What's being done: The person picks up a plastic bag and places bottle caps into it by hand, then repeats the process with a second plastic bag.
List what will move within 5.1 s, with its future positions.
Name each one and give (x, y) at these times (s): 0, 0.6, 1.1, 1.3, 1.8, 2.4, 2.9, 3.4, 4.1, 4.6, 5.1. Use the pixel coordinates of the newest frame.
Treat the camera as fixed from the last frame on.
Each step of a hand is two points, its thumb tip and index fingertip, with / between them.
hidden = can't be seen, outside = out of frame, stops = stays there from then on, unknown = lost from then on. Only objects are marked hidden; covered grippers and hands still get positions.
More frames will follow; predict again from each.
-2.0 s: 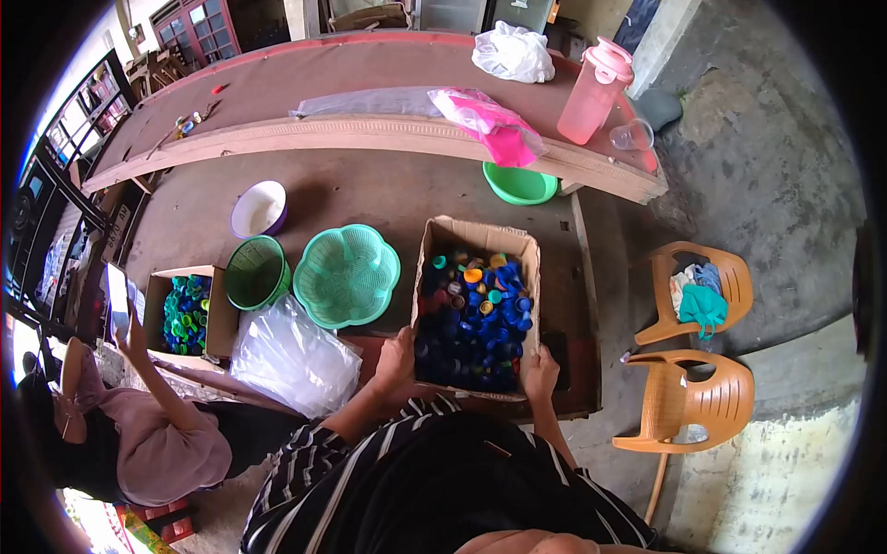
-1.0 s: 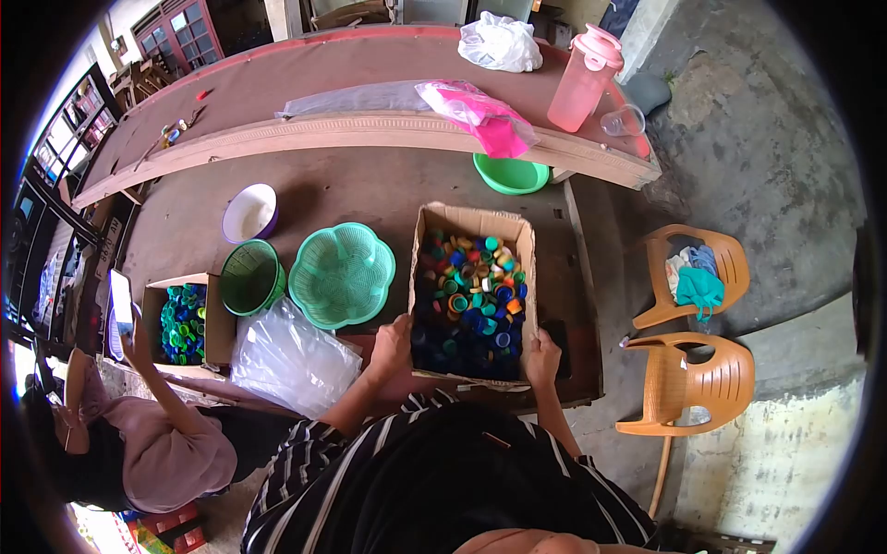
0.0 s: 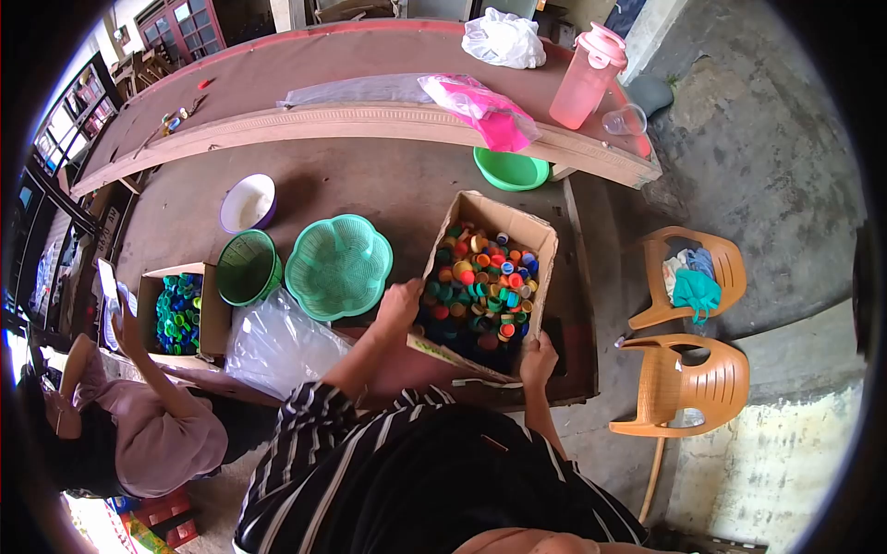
large cardboard box of multicolored bottle caps: (484, 285) (487, 262) (481, 255) (472, 269) (443, 300) (452, 287) (466, 287) (473, 277) (470, 291) (471, 284) (468, 280)
left hand: (420, 289)/(421, 286) (436, 234)/(427, 210) (418, 305)/(408, 279) (390, 255)/(391, 239) (416, 338)/(379, 315) (385, 313)/(385, 298) (396, 317)/(396, 296) (397, 312)/(397, 295) (402, 307)/(403, 295) (405, 299)/(405, 284) (404, 288)/(405, 277)
right hand: (534, 337)/(537, 330) (535, 281)/(543, 277) (561, 261)/(564, 259) (543, 315)/(549, 315) (511, 303)/(524, 286) (522, 325)/(528, 328) (531, 337)/(538, 333) (538, 332)/(543, 333) (529, 328)/(534, 333) (530, 322)/(535, 328) (524, 317)/(528, 323)

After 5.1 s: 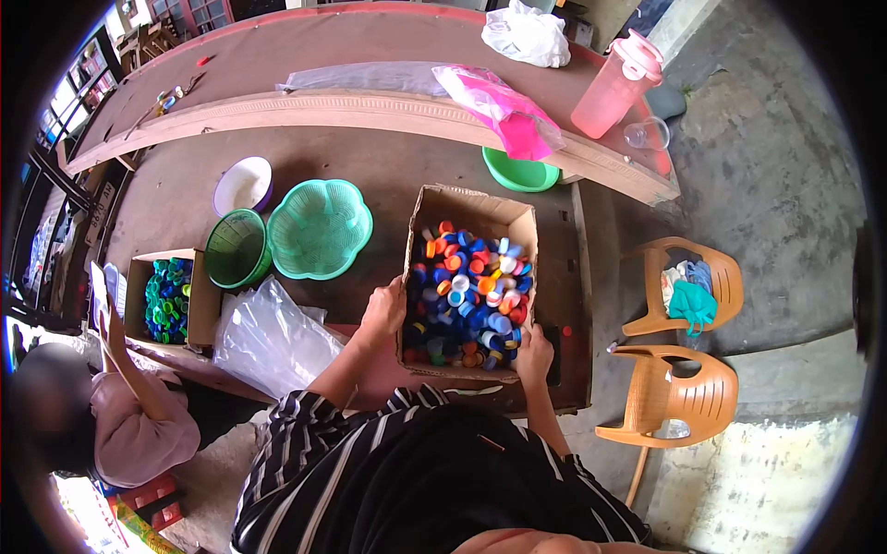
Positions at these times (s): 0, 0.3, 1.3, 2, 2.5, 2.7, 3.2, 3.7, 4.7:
red-orange bottle cap: (567, 331) (567, 331) (543, 314) hidden hidden hidden hidden hidden hidden
left hand: (402, 290)/(404, 278) (407, 285)/(404, 275) (413, 293)/(405, 287) (381, 344)/(381, 332) (373, 387)/(371, 372) (372, 390)/(370, 381) (372, 385)/(367, 378) (368, 381)/(362, 385) (417, 372)/(407, 345)
right hand: (524, 327)/(528, 333) (534, 315)/(532, 320) (542, 319)/(550, 302) (534, 361)/(563, 355) (546, 358)/(576, 360) (588, 374)/(607, 381) (587, 386)/(592, 391) (591, 383)/(589, 389) (537, 350)/(549, 336)

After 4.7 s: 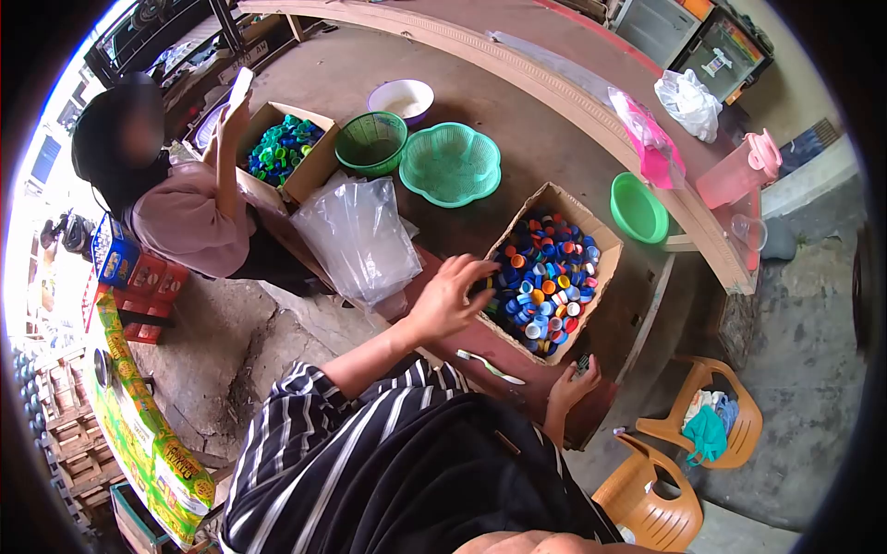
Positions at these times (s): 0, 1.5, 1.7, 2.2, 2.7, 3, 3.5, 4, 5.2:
clear plastic bag: (359, 241) (359, 241) (359, 241) (359, 241) (372, 232) (375, 239) (377, 248) (424, 277) (486, 296)
left hand: (488, 294)/(494, 267) (381, 103)/(397, 79) (373, 182)/(376, 167) (360, 197)/(356, 173) (360, 192)/(356, 188) (359, 192)/(360, 192) (353, 195)/(354, 191) (393, 227)/(394, 231) (430, 246)/(433, 234)
right hand: (575, 363)/(592, 356) (476, 303)/(499, 298) (458, 301)/(480, 299) (415, 263)/(428, 248) (419, 278)/(426, 275) (421, 286)/(423, 287) (430, 287)/(444, 283) (481, 312)/(481, 310) (562, 317)/(562, 321)

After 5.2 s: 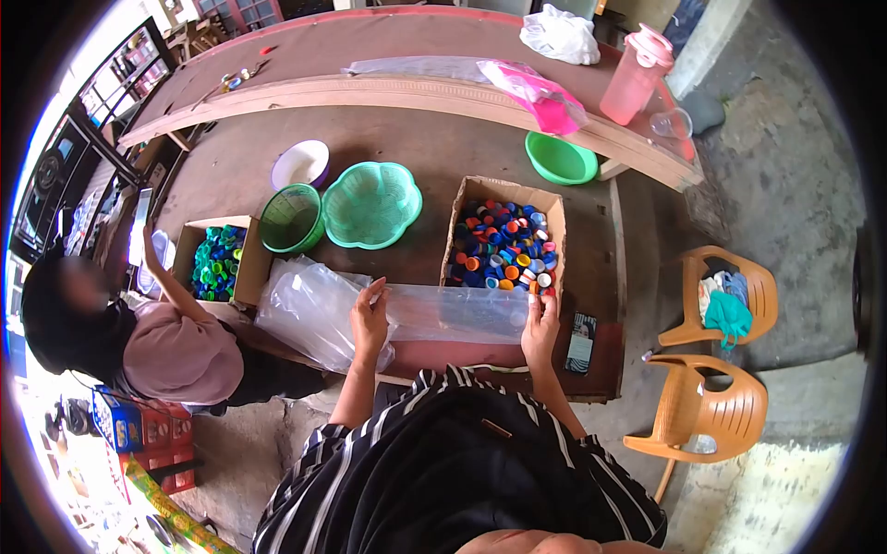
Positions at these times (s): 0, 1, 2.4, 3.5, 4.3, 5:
clear plastic bag: (456, 313) (429, 319) (408, 322) (434, 354) (422, 364) (442, 376)
left hand: (384, 292)/(382, 280) (456, 326)/(451, 317) (410, 321)/(399, 329) (442, 363)/(424, 364) (408, 380)/(410, 381) (401, 401)/(408, 400)
right hand: (535, 296)/(537, 299) (498, 312)/(501, 300) (500, 340)/(506, 324) (461, 369)/(462, 360) (405, 392)/(414, 377) (445, 406)/(457, 393)

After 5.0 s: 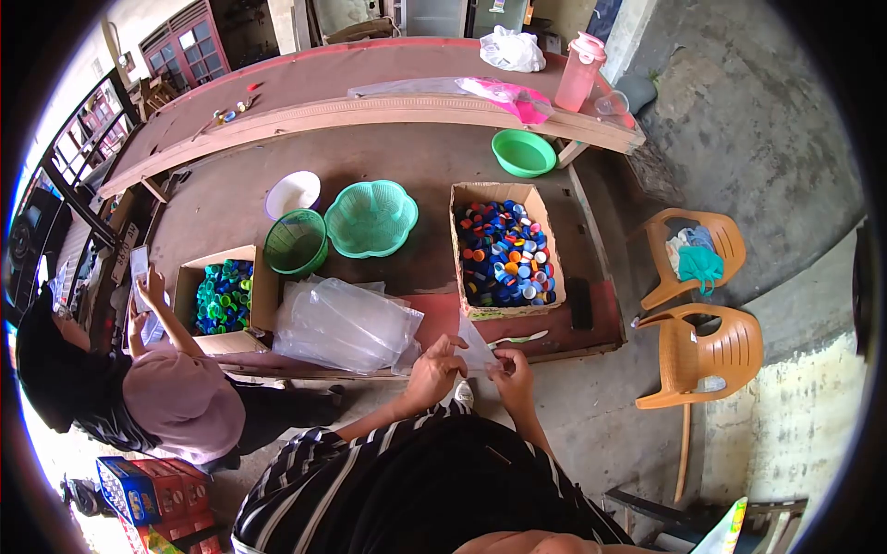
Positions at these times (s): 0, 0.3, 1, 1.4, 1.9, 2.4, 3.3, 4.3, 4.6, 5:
clear plastic bag: (475, 349) (460, 339) (414, 259) (427, 271) (439, 272) (446, 258) (449, 251) (479, 255) (474, 256) (471, 275)
left hand: (455, 367)/(462, 362) (443, 355)/(457, 337) (396, 285)/(396, 256) (406, 294)/(404, 269) (419, 293)/(415, 269) (425, 282)/(424, 259) (428, 270)/(429, 246) (492, 279)/(494, 270) (508, 297)/(481, 244) (500, 292)/(495, 240)
right hand: (490, 367)/(497, 352) (475, 362)/(479, 338) (490, 311)/(487, 300) (527, 346)/(506, 340) (586, 360)/(571, 349) (673, 267)/(653, 264) (664, 259)/(646, 267) (513, 280)/(505, 268) (514, 280)/(500, 259) (513, 283)/(502, 269)

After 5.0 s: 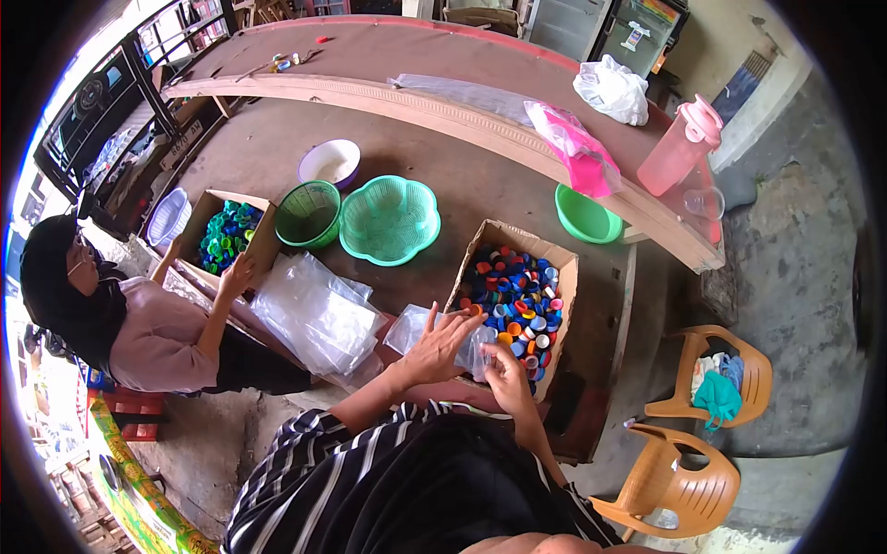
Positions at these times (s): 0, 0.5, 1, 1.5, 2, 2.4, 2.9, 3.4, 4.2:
clear plastic bag: (441, 339) (442, 336) (446, 328) (443, 341) (453, 357) (422, 337) (399, 338) (403, 334) (408, 321)
left hand: (464, 370)/(483, 315) (455, 362)/(474, 321) (465, 357)/(484, 318) (459, 368)/(477, 328) (437, 363)/(450, 332) (433, 357)/(416, 314) (413, 356)/(392, 318) (416, 351)/(397, 310) (422, 336)/(403, 292)
right hand: (484, 368)/(479, 347) (496, 353)/(499, 338) (487, 357)/(486, 343) (473, 371)/(479, 342) (484, 373)/(490, 352) (519, 370)/(524, 360) (507, 334)/(504, 317) (497, 330)/(492, 315) (481, 352)/(483, 342)

